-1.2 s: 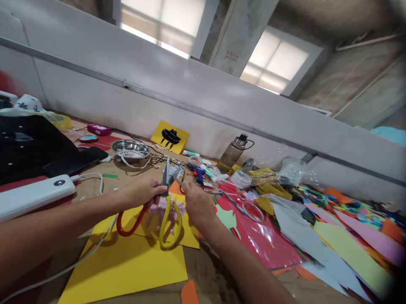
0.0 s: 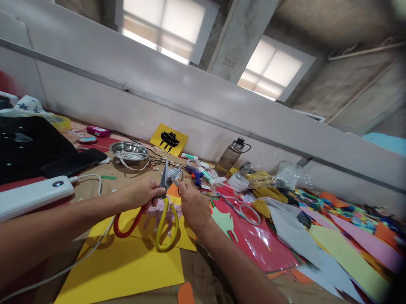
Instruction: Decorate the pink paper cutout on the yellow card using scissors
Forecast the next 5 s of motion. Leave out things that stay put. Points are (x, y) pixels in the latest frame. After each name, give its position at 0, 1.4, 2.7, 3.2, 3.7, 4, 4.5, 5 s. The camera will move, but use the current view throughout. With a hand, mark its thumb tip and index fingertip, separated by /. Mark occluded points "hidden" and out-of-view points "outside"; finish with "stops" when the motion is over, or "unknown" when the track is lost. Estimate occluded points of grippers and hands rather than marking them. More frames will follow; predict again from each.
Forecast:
large scissors with red and yellow handles: (161, 200) (162, 201) (172, 213) (150, 199) (183, 224) (172, 202) (167, 203) (169, 209)
orange-red utility knife: (178, 185) (179, 185) (203, 190) (186, 202) (205, 197) (198, 197) (201, 191) (186, 196)
left hand: (168, 191)/(155, 205) (168, 191)/(156, 205) (178, 194)/(168, 209) (173, 203)/(160, 204) (178, 216)/(184, 215) (179, 198)/(175, 203) (174, 193)/(167, 204) (179, 205)/(171, 217)
right hand: (184, 194)/(179, 188) (186, 195)/(181, 190) (198, 180)/(197, 181) (183, 180)/(183, 186) (192, 182)/(196, 184) (185, 194)/(184, 200) (192, 192)/(189, 191) (191, 201)/(182, 193)

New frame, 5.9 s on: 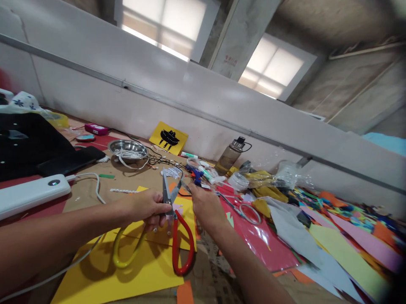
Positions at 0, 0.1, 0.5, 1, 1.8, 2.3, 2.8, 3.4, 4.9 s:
large scissors with red and yellow handles: (166, 215) (167, 214) (167, 215) (166, 216) (173, 219) (170, 189) (149, 181) (152, 188) (151, 185)
orange-red utility knife: (189, 190) (184, 196) (185, 196) (181, 201) (199, 186) (199, 234) (165, 215) (181, 191) (192, 219)
left hand: (181, 207)/(165, 219) (180, 208)/(166, 219) (181, 209)/(166, 219) (181, 210)/(167, 218) (182, 212)/(172, 223) (169, 178)/(168, 188) (169, 182)/(165, 186) (165, 177)/(169, 192) (165, 175)/(165, 191)
right hand: (193, 199)/(186, 192) (191, 202)/(184, 196) (191, 204)/(182, 195) (191, 203)/(182, 197) (202, 189)/(198, 184) (190, 206)/(182, 202) (157, 187)/(155, 186) (185, 195)/(178, 190) (185, 182)/(179, 195)

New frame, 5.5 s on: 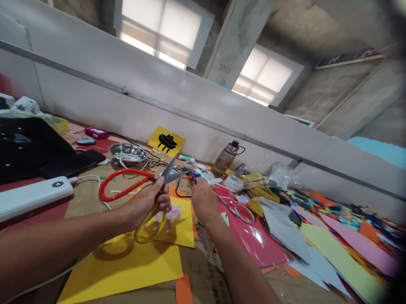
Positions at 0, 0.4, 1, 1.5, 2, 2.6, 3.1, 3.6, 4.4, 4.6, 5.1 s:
large scissors with red and yellow handles: (152, 187) (153, 188) (151, 187) (156, 191) (157, 197) (168, 199) (171, 195) (185, 199) (204, 212) (206, 213) (210, 216)
orange-red utility knife: (193, 183) (183, 187) (193, 183) (190, 182) (201, 178) (239, 215) (258, 240) stops
left hand: (168, 177)/(166, 192) (168, 180)/(166, 194) (166, 178)/(164, 191) (172, 186)/(168, 200) (175, 189)/(168, 206) (167, 198)/(166, 196) (171, 196)/(174, 194) (180, 188)/(183, 184) (131, 198)/(136, 198) (131, 198)/(133, 198) (130, 198)/(130, 199)
right hand: (195, 184)/(193, 184) (185, 189)/(181, 185) (193, 182)/(192, 183) (188, 181)/(185, 175) (198, 177)/(197, 176) (239, 216)/(236, 210) (194, 200)/(185, 199) (175, 201)/(168, 193) (196, 206)/(197, 192) (198, 209)/(200, 195) (203, 217)/(207, 204)

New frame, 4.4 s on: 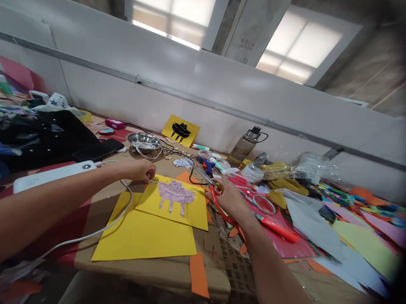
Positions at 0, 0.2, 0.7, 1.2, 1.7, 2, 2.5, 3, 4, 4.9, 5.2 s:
large scissors with red and yellow handles: (218, 198) (219, 199) (224, 203) (223, 204) (228, 204) stops
strip of white pearl beads: (145, 180) (141, 181) (150, 182) (160, 166) (174, 168) (174, 168) (172, 177) (167, 190) (174, 196) stops
left hand: (146, 181)/(151, 181) (147, 181)/(149, 182) (146, 181)/(146, 182) (162, 158)/(163, 155) (171, 158)/(167, 156) (172, 163)/(168, 162) (169, 167)/(167, 170) (176, 175)/(173, 178) (177, 174)/(183, 193) (175, 169)/(182, 190) (175, 169)/(182, 190)
right hand: (209, 192)/(211, 179) (211, 195)/(213, 182) (217, 203)/(221, 191) (220, 205)/(219, 191) (183, 181)/(182, 177) (181, 180)/(184, 182) (177, 192)/(181, 194) (182, 188)/(180, 186) (185, 185)/(187, 188) stops

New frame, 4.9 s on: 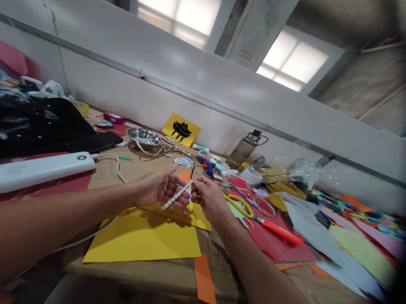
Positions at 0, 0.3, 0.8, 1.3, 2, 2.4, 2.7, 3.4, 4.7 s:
strip of white pearl beads: (178, 194) (177, 194) (177, 192) (174, 190) (175, 189) (179, 186) (180, 186) (173, 193) (171, 193)
left hand: (180, 163)/(187, 186) (180, 163)/(187, 186) (187, 178)/(188, 191) (189, 183)/(184, 189) (188, 184)/(184, 185) (187, 185)/(184, 188) (186, 187)/(184, 189) (186, 185)/(185, 187) (189, 184)/(187, 187)
right hand: (192, 180)/(194, 184) (191, 181)/(194, 184) (188, 183)/(190, 186) (186, 184)/(187, 188) stops

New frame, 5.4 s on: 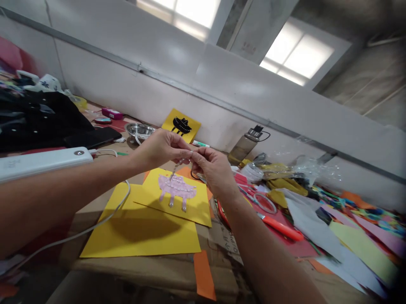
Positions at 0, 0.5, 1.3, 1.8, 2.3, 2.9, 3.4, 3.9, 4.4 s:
strip of white pearl beads: (176, 168) (172, 177) stops
left hand: (196, 154)/(192, 157) (188, 167)/(187, 169) (189, 169)/(188, 173) (188, 170)/(187, 173) (189, 169)/(187, 173) (186, 166)/(186, 167) (187, 169)/(187, 171) stops
right hand: (190, 152)/(190, 157) (183, 165)/(184, 169) (183, 167)/(185, 172) (184, 168)/(185, 171) (184, 167)/(185, 171) (185, 167)/(185, 168) (185, 168)/(186, 170) stops

